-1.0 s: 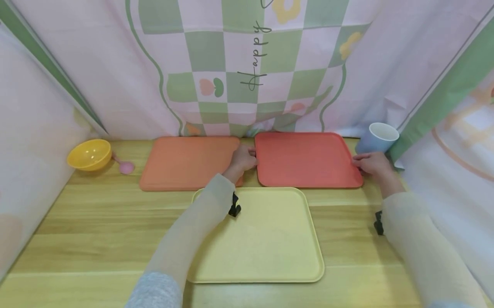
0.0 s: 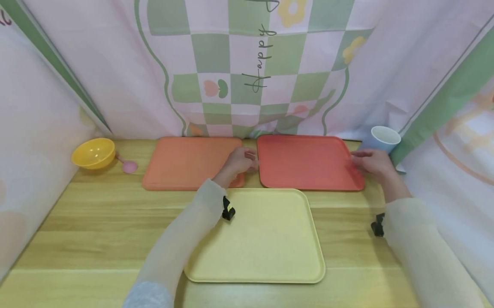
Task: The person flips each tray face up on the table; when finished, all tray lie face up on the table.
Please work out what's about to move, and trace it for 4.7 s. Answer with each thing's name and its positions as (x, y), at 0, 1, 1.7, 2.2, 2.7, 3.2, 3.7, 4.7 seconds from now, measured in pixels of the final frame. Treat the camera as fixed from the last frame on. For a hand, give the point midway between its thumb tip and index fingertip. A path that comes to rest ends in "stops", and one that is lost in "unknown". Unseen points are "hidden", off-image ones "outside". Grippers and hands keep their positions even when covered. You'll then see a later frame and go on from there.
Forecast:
left hand: (268, 158) (235, 150) (213, 152) (198, 153) (176, 152) (161, 153) (161, 158) (159, 161)
right hand: (360, 156) (311, 147) (287, 149) (275, 149) (264, 149) (254, 153) (250, 155) (246, 153)

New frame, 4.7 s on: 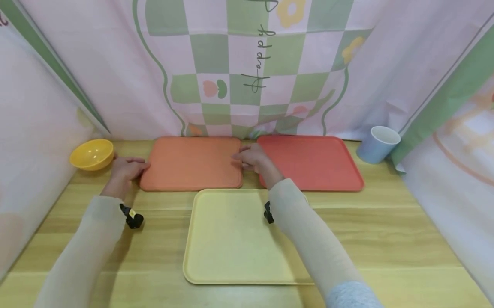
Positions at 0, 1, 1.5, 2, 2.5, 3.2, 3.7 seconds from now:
orange tray: (194, 163) (193, 156) (190, 151) (189, 143) (191, 139) (207, 132) hidden
right hand: (245, 153) (250, 150) (251, 150) (251, 150) (239, 145) (219, 120) unknown

